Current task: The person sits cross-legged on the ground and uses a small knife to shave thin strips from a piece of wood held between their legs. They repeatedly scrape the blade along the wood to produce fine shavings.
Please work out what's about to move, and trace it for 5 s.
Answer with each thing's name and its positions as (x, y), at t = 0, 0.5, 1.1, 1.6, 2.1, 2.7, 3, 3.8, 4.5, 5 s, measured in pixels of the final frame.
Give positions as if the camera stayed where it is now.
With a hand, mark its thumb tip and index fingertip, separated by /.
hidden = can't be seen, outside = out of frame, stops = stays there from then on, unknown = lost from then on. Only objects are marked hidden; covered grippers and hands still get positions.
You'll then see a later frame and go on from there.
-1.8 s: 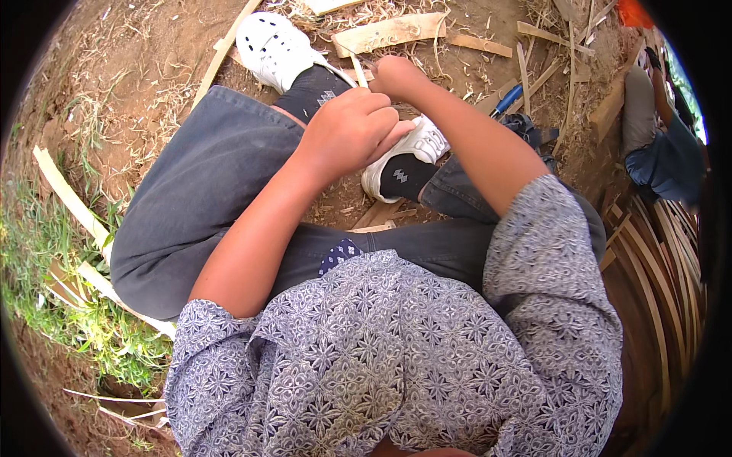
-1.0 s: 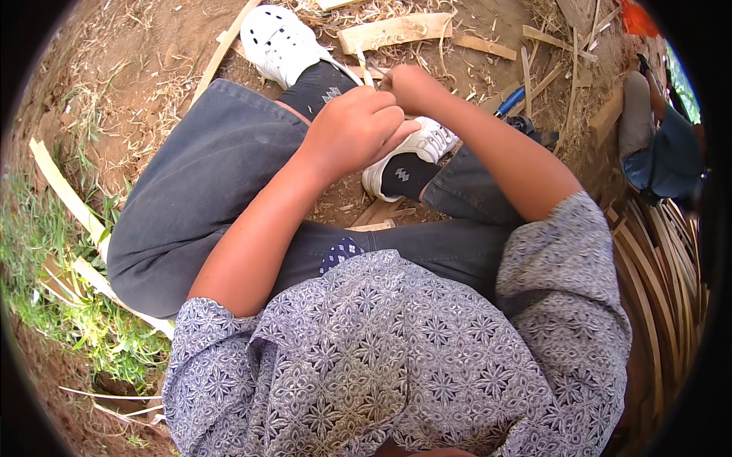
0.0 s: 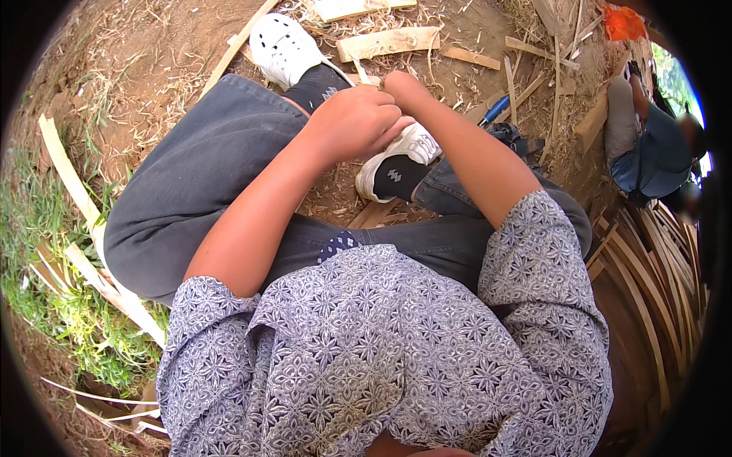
left hand: (406, 122)/(386, 123) (409, 125)/(383, 126) (409, 136)/(380, 132) (408, 129)/(383, 128) (399, 138)/(382, 137) (406, 131)/(381, 132) (407, 132)/(382, 133) (407, 132)/(385, 132) (406, 133)/(382, 134) (403, 138)/(381, 138)
right hand: (383, 99)/(386, 94) (375, 92)/(381, 92) (401, 114)/(402, 112) (381, 92)/(385, 91) (406, 108)/(407, 106) (388, 94)/(392, 91) (387, 106)/(389, 101) (394, 103)/(393, 101) (398, 106)/(398, 102) (390, 97)/(388, 95)

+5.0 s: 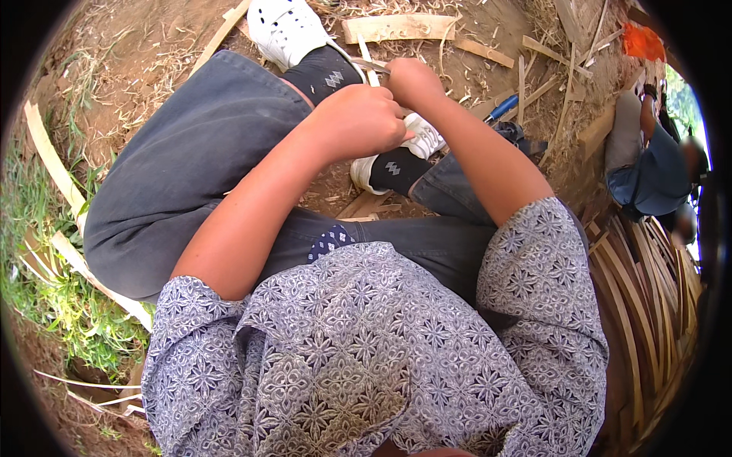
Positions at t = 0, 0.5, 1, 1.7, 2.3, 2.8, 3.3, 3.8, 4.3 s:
left hand: (408, 134)/(384, 131) (417, 125)/(383, 122) (417, 116)/(380, 116) (416, 114)/(380, 116) (419, 120)/(386, 120) (418, 119)/(385, 117) (418, 124)/(390, 121) stops

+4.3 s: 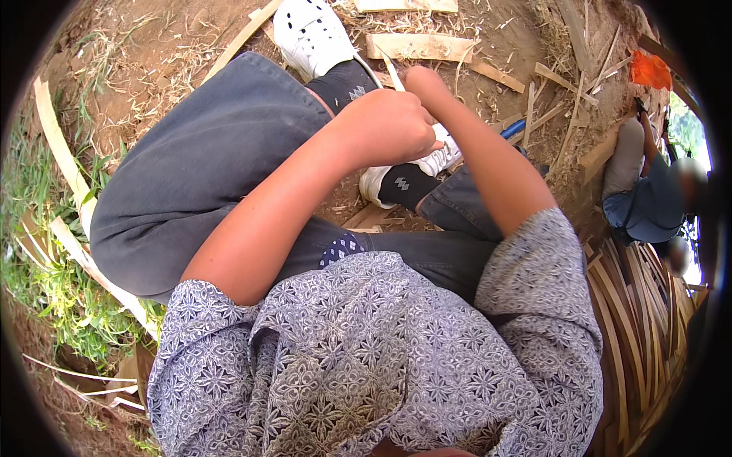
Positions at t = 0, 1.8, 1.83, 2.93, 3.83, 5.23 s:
small knife: hidden hidden hidden (391, 80) (388, 85) (410, 91)
left hand: (432, 145)/(406, 142) (435, 131)/(404, 127) (436, 132)/(406, 127) (431, 126)/(406, 125) (432, 135)/(410, 130) (443, 148)/(412, 134)
right hand: (402, 91)/(406, 90) (395, 100)/(395, 96) (397, 103)/(397, 98) (401, 109)/(402, 102) (403, 101)/(403, 96) (412, 117)/(411, 112)

